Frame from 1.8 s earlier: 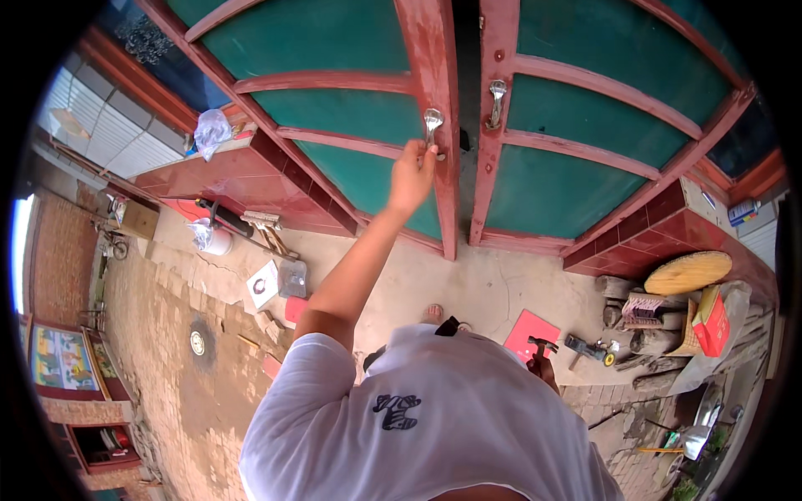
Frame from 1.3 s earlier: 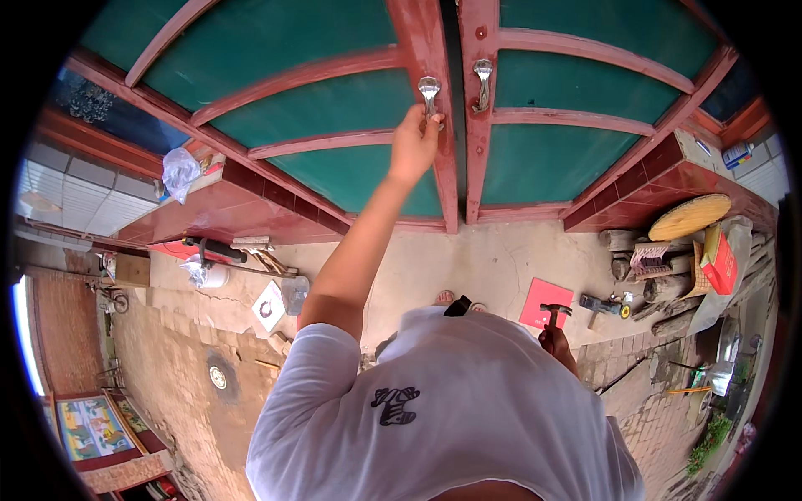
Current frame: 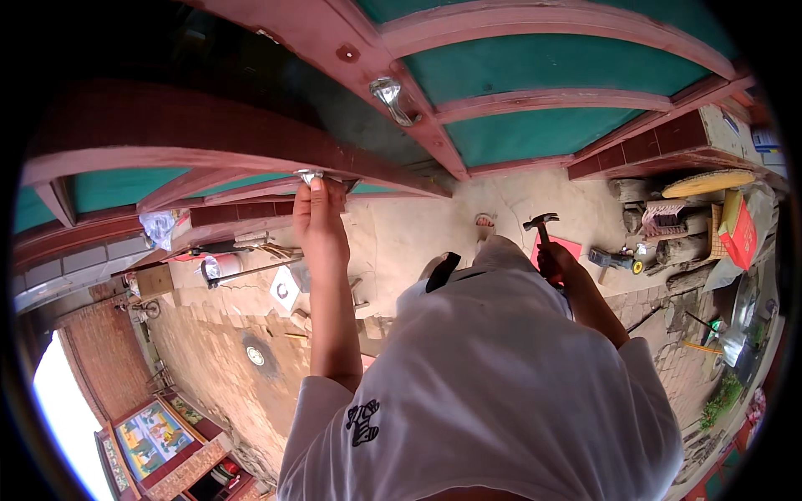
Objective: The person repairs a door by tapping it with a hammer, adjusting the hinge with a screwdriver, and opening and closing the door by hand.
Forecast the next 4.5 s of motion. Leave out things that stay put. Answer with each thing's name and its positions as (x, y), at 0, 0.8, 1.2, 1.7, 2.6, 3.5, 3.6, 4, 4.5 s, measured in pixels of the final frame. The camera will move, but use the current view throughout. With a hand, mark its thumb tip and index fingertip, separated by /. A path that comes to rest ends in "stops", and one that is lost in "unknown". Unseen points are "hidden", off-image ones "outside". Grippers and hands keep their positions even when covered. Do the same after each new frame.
red-framed green screen door leaf: (213, 175) (181, 228) (195, 287) (193, 301) (176, 214) (203, 151) (202, 148) (191, 145) (188, 120)
red-framed green screen door leaf: (551, 56) (551, 56) (551, 56) (551, 56) (551, 56) (563, 21) (558, 16) (561, 23) (509, 4)
claw hammer with orange handle: (545, 242) (539, 237) (523, 231) (497, 223) (522, 227) (408, 94) (387, 91) (433, 71) (374, 66)
left hand: (314, 182)/(329, 194) (303, 242)/(325, 249) (313, 331)/(306, 325) (293, 348)/(299, 337) (317, 254)/(338, 252) (352, 110)/(355, 109) (346, 111)/(351, 108) (356, 119)/(358, 116) (353, 126)/(351, 119)
right hand: (539, 245)/(548, 254) (536, 242)/(550, 249) (518, 227)/(524, 237) (492, 218)/(496, 227) (515, 233)/(515, 239) (417, 154)/(411, 146) (400, 148)/(392, 140) (396, 131)/(392, 126) (374, 126)/(373, 118)

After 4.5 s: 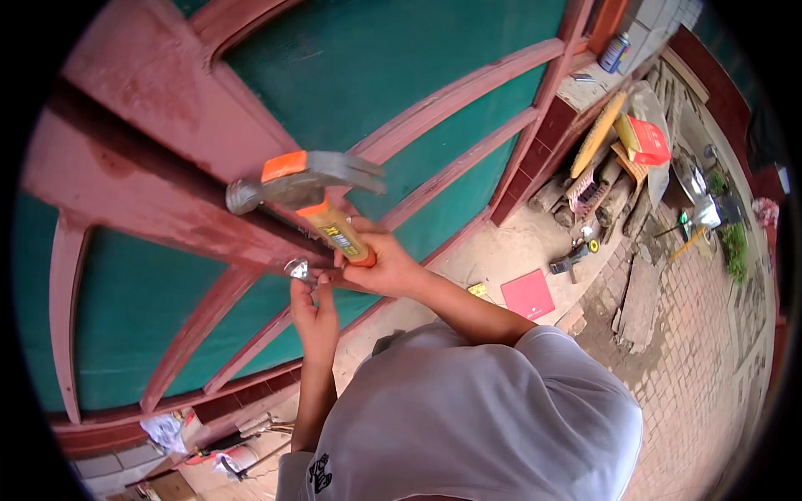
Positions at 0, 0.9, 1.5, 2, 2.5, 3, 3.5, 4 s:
red-framed green screen door leaf: (175, 313) (123, 381) hidden hidden (269, 350) (282, 311) (281, 282) (281, 282)
red-framed green screen door leaf: (407, 125) (449, 95) outside (453, 89) stops
claw hammer with orange handle: (326, 219) (353, 194) (365, 193) (435, 210) (579, 240) (611, 270) (601, 277) (633, 148)
left hand: (327, 277)/(323, 273) (327, 262)/(317, 258) (338, 261)/(324, 256) (338, 261)/(319, 261) (333, 282)/(300, 286) (361, 284)/(333, 287) (400, 300)/(401, 296) (462, 272)/(449, 266)
right hand: (347, 270)/(344, 263) (355, 253)/(348, 250) (369, 262)/(363, 258) (434, 260)/(427, 256) (571, 276)/(569, 273) (596, 283)/(596, 285) (594, 286)/(586, 292) (624, 174)/(624, 175)

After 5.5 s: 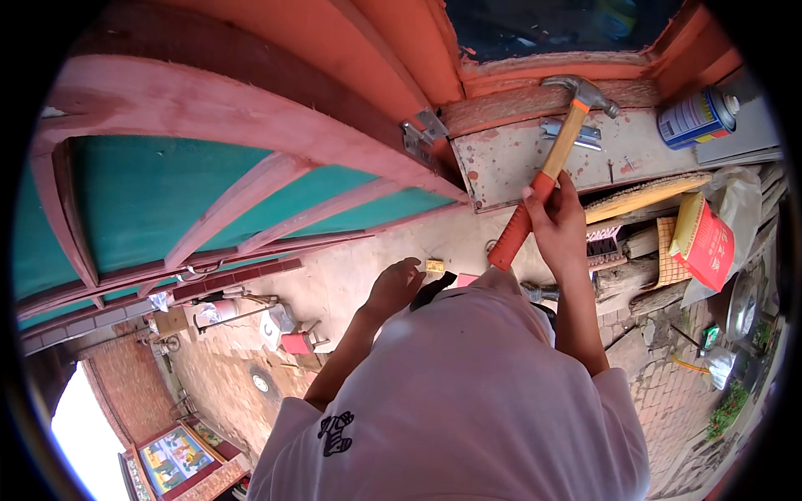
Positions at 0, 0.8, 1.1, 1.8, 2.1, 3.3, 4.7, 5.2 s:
claw hammer with orange handle: (553, 163) (564, 160) (571, 155) stops
red-handled screwdriver: hidden hidden hidden (164, 305) (164, 305) (326, 366) (385, 381) (432, 397)
left hand: (421, 275)/(418, 265) (402, 285)/(397, 274) (361, 317)/(358, 309) (300, 374)/(301, 372) (274, 370)/(276, 370) (257, 347)/(259, 346) (302, 315)/(306, 317) (309, 306)/(312, 306)
right hand: (530, 194)/(548, 171) (476, 232)/(479, 231) (367, 304)/(366, 292) (249, 353)/(249, 348) (183, 318)/(181, 314) (336, 369)/(338, 377) (388, 384)/(388, 392) (429, 396)/(428, 402)

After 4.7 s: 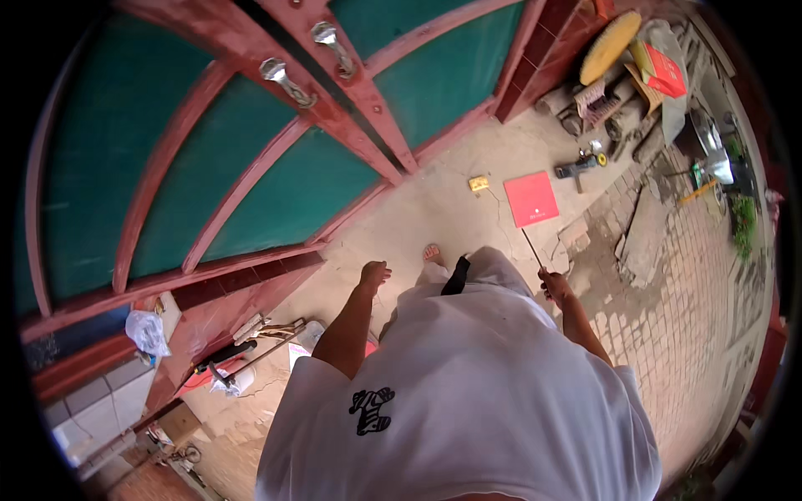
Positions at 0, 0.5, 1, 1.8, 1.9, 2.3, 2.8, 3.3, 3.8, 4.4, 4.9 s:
red-handled screwdriver: (539, 263) (574, 271) (615, 113) (630, 36) (633, 31) (647, 23) hidden hidden hidden outside (595, 6)
left hand: (384, 263)/(387, 268) (390, 246)/(390, 250) (474, 206)/(472, 210) (600, 10)/(602, 19) (600, 5)/(602, 15) outside/(601, 3) outside (591, 14)/(580, 4) (581, 19)/(573, 11) outside/(610, 4) (593, 7)/(597, 16)
right hand: (540, 270)/(542, 283) (570, 274)/(569, 286) (603, 127)/(607, 136) (623, 49)/(629, 60) (627, 44)/(632, 53) (639, 33)/(641, 40) unknown

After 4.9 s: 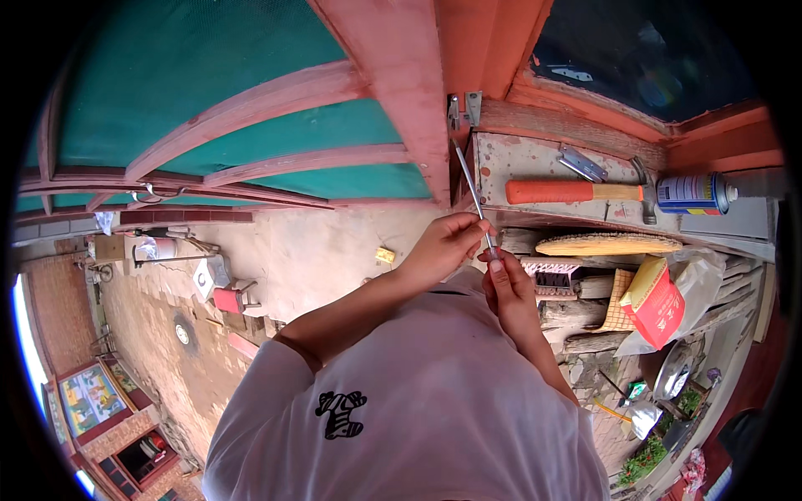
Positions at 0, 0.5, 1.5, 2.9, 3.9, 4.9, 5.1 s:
left hand: (487, 225)/(494, 238) (487, 216)/(493, 229) (487, 216)/(486, 230) (477, 202)/(481, 225) (479, 212)/(482, 230) (465, 200)/(481, 203) (454, 156)/(477, 149)
right hand: (493, 262)/(481, 262) (487, 254)/(475, 248) (505, 250)/(484, 251) (478, 276)/(455, 282) (472, 274)/(472, 274) (468, 269)/(469, 267) (475, 268)/(484, 265)

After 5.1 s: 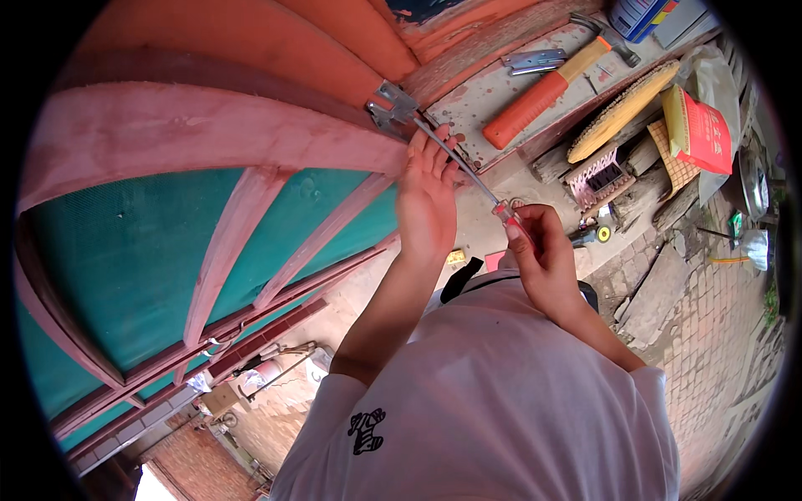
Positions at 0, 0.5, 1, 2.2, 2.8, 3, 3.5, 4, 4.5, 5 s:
red-handled screwdriver: (482, 188) (498, 181) (529, 179) (484, 166) (488, 178) (491, 183) (474, 178) (484, 178) (484, 180) (480, 173)
left hand: (415, 149)/(433, 125) (403, 114)/(419, 101) (422, 136)/(434, 127) (500, 176)/(518, 178) (496, 182)/(518, 186) (496, 184)/(516, 186) (462, 209)/(477, 199) (442, 202)/(459, 196) (432, 155)/(465, 158) (456, 145)/(484, 154)
right hand: (512, 229)/(519, 221) (530, 222)/(540, 200) (563, 227)/(566, 212) (543, 187)/(514, 214) (519, 209)/(514, 220) (536, 200)/(506, 236) (497, 223)/(501, 228) (530, 204)/(503, 225) (520, 199)/(500, 220) (516, 197)/(495, 219)

